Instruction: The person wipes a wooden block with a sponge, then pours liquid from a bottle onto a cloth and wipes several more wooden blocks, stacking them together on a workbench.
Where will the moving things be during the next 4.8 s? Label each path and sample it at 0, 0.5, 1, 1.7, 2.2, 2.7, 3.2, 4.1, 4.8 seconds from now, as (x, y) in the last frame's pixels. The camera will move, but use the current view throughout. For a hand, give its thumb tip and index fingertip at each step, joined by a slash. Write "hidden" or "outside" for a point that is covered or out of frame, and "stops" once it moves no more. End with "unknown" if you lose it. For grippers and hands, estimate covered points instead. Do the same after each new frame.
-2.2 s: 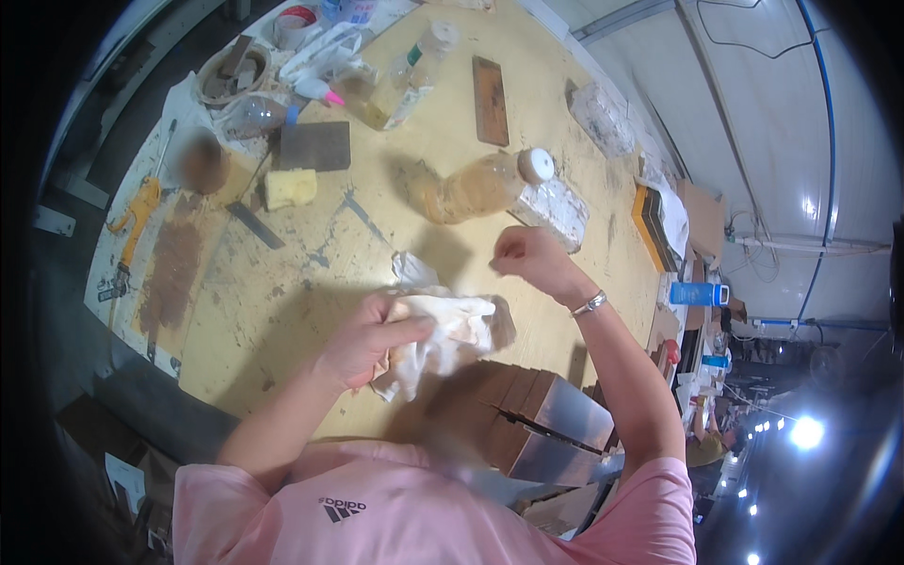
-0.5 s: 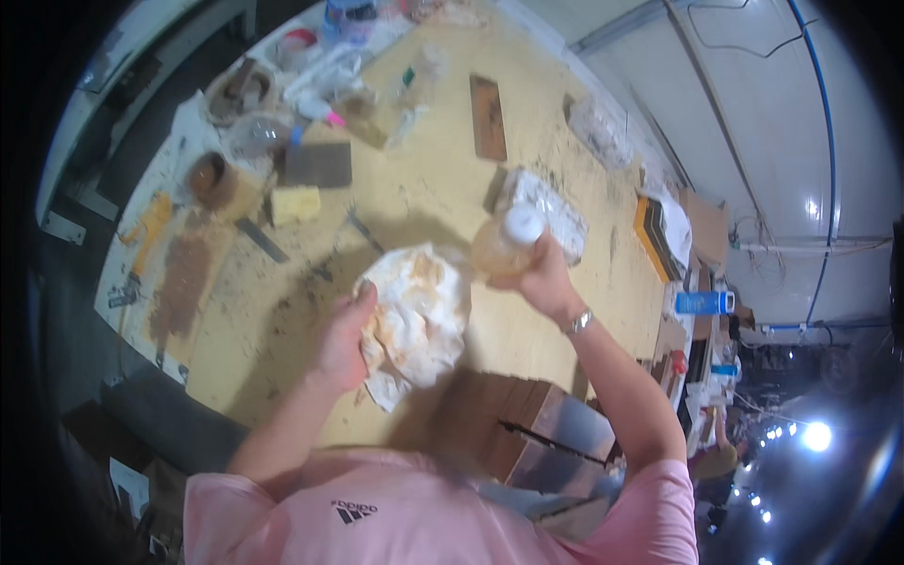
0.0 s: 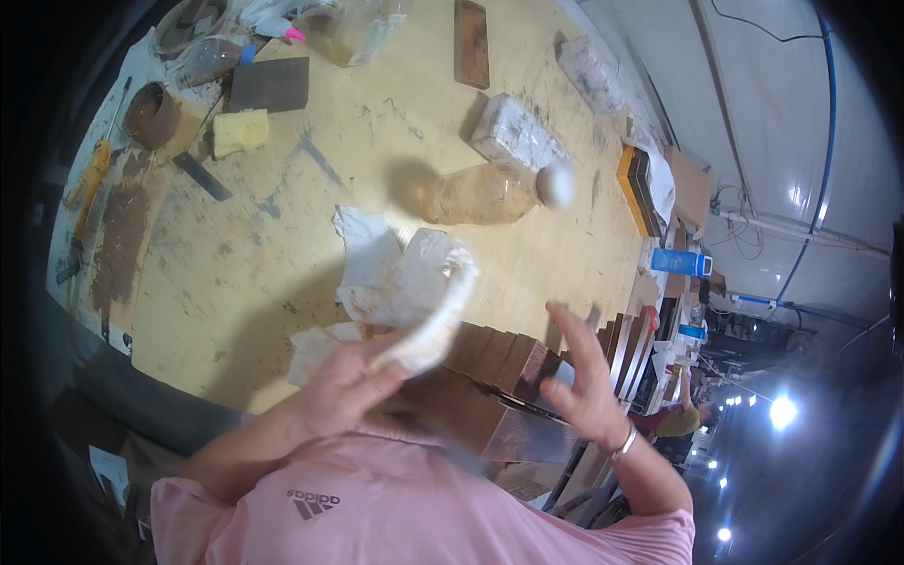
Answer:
stained white cloth: (410, 297) (430, 322) (422, 341) (393, 391) (376, 383) (374, 424) (317, 423) (317, 423) (336, 399)
left hand: (406, 377)/(431, 338) (447, 427)/(476, 383) (441, 412)/(459, 390) (438, 433)/(444, 413) (411, 418)/(414, 403) (448, 445)/(451, 429) (426, 430)/(392, 379) (484, 447)/(468, 398) (401, 379)/(379, 348)
right hand: (530, 374)/(555, 304) (512, 400)/(547, 346) (522, 392)/(546, 348) (530, 384)/(546, 346) (535, 378)/(549, 345) (538, 373)/(549, 343) (578, 326)/(547, 307) (587, 329)/(543, 307) (606, 378)/(595, 358)

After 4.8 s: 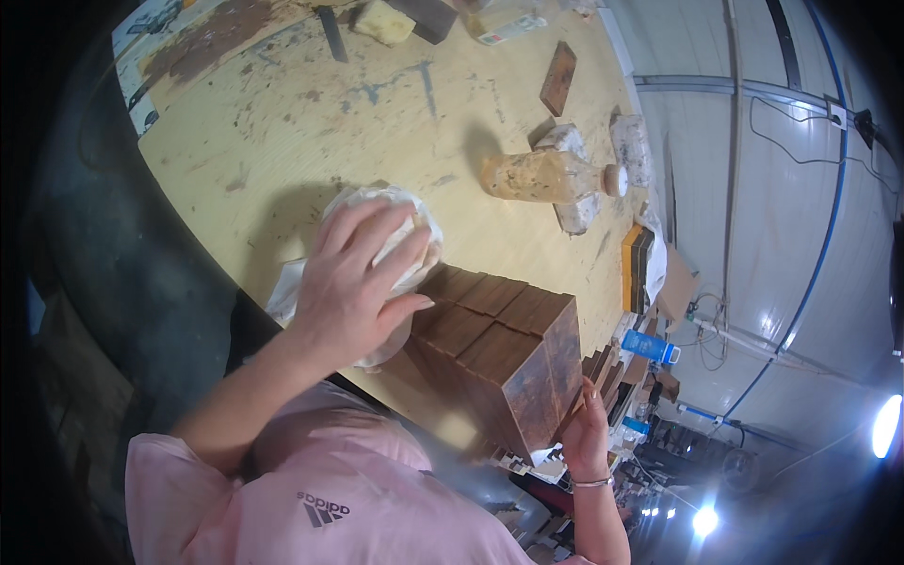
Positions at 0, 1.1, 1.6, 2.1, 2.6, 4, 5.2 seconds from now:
stained white cloth: (370, 261) (385, 270) (392, 218) stops
stack of dark wooden blocks: (487, 364) (487, 364) (498, 378) (470, 374) (452, 377) (441, 379) (466, 387)
stack of dark wooden blocks: (525, 319) (525, 319) (536, 339) (519, 344) (509, 337) (530, 329) (530, 329)
left hand: (420, 300)/(426, 244) (408, 287)/(430, 271) (505, 294)/(507, 258) (474, 302)/(471, 264) (444, 285)/(443, 259) (385, 299)/(407, 281) (415, 381)/(487, 323)
right hand: (591, 392)/(581, 375) (537, 377)/(577, 327) (591, 402)/(559, 379) (523, 403)/(503, 384) (509, 408)/(492, 389) (531, 387)/(499, 370) (548, 434)/(502, 415)

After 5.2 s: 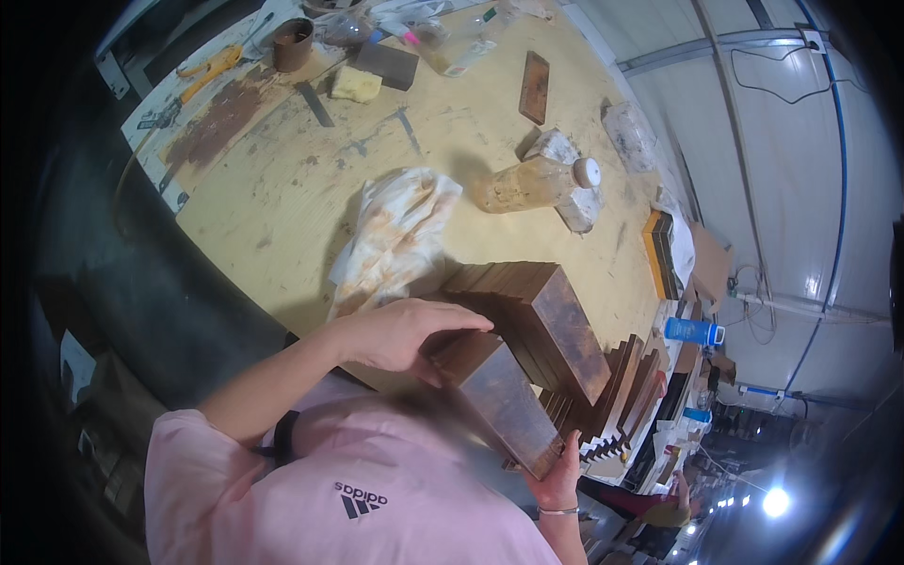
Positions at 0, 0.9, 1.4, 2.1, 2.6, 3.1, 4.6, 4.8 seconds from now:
left hand: (434, 384)/(489, 324) (405, 374)/(452, 322) (409, 374)/(450, 327) (435, 404)/(487, 339) (438, 403)/(493, 339) (427, 388)/(474, 332) (416, 378)/(452, 319) (419, 372)/(440, 310)
right hand: (579, 428)/(534, 414) (555, 442)/(535, 425) (493, 457)/(500, 433) (502, 455)/(538, 422) (513, 464)/(548, 423) (487, 450)/(499, 428) (578, 440)/(576, 399) (549, 430)/(554, 366)

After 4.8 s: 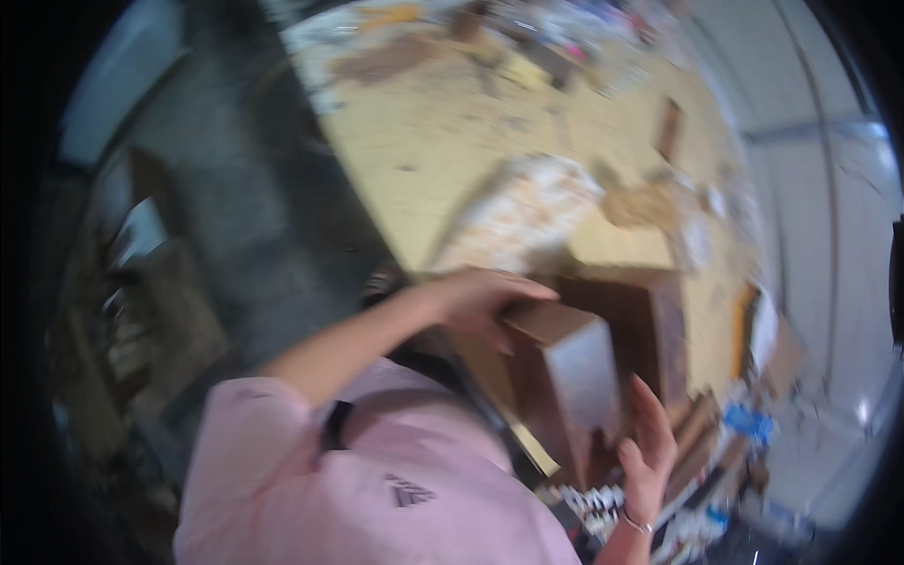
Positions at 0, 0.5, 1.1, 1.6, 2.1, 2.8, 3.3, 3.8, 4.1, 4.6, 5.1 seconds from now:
yellow sponge: (523, 69) (523, 69) (523, 69) (523, 69) (529, 66) (501, 299) (491, 313) (483, 300) (537, 339) (497, 311) (511, 334)
stack of dark wooden blocks: (562, 379) (577, 359) (579, 377) (551, 372) (549, 366) (558, 375) (561, 371) (564, 369) (564, 365) (566, 372) (573, 371)
left hand: (509, 352)/(552, 300) (520, 337)/(547, 287) (518, 332)/(553, 300) (477, 128)/(482, 121) (511, 74)/(519, 62) (491, 323)/(503, 300) (487, 334)/(493, 307) (482, 330)/(488, 301) (510, 373)/(531, 330) (485, 348)/(512, 327) (494, 362)/(524, 343)
right hand: (625, 444)/(642, 389) (647, 337)/(605, 344) (663, 350)/(618, 345) (591, 393)/(597, 378) (593, 394)/(593, 376) (557, 427)/(614, 364) (561, 426)/(611, 387) stops

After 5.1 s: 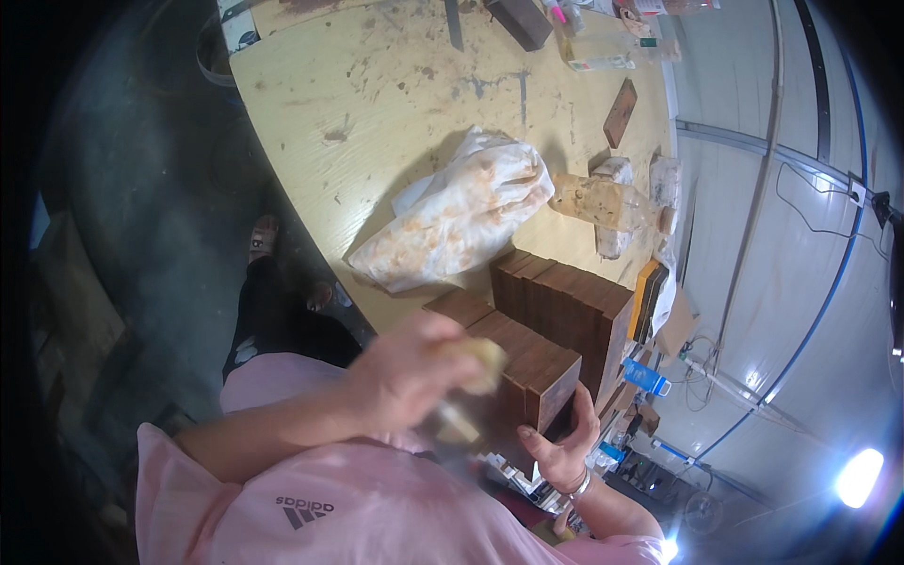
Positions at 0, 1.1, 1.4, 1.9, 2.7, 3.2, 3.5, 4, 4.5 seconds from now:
stained white cloth: (455, 210) (455, 210) (455, 210) (455, 210) (455, 210) (506, 155) (481, 150) stops
yellow sponge: (473, 366) (450, 332) (411, 325) (417, 322) (461, 331) (514, 155) outside outside (487, 204)
stack of dark wooden blocks: (514, 370) (511, 371) (504, 368) (504, 377) (505, 379) (493, 368) stops
left hand: (442, 377)/(481, 366) (425, 357)/(440, 326) (390, 330)/(408, 316) (379, 316)/(408, 295) (406, 348)/(430, 283) (494, 180)/(498, 152) outside outside (396, 212)/(439, 183)
right hand: (515, 429)/(555, 381) (511, 432)/(557, 387) (512, 431)/(556, 387) (599, 408)/(565, 366) (504, 434)/(556, 364) (504, 428)/(550, 375) (499, 434)/(549, 379) stops

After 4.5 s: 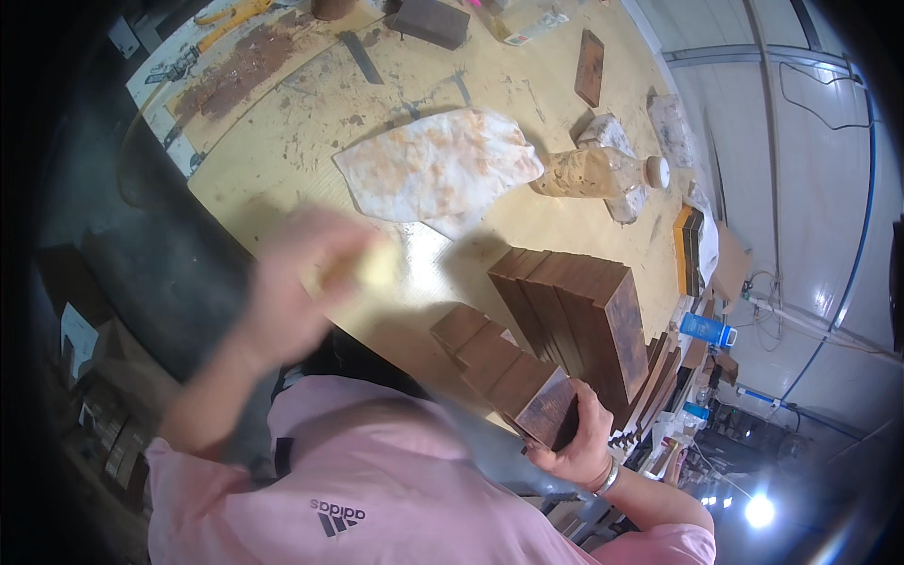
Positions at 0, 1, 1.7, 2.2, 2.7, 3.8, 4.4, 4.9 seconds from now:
yellow sponge: (364, 266) (452, 395) (413, 346) (439, 359) (457, 379) (461, 392) (438, 366) (488, 396)
left hand: (350, 268)/(372, 234) (437, 409)/(455, 367) (415, 346)/(409, 326) (436, 360)/(429, 340) (460, 394)/(452, 355) (463, 409)/(460, 370) (434, 378)/(440, 348) (467, 399)/(487, 381)
right hand: (531, 437)/(567, 380) (584, 328)/(534, 344) (561, 409)/(554, 383) (557, 401)/(558, 385) (557, 395)/(558, 381) (577, 379)/(569, 395) stops

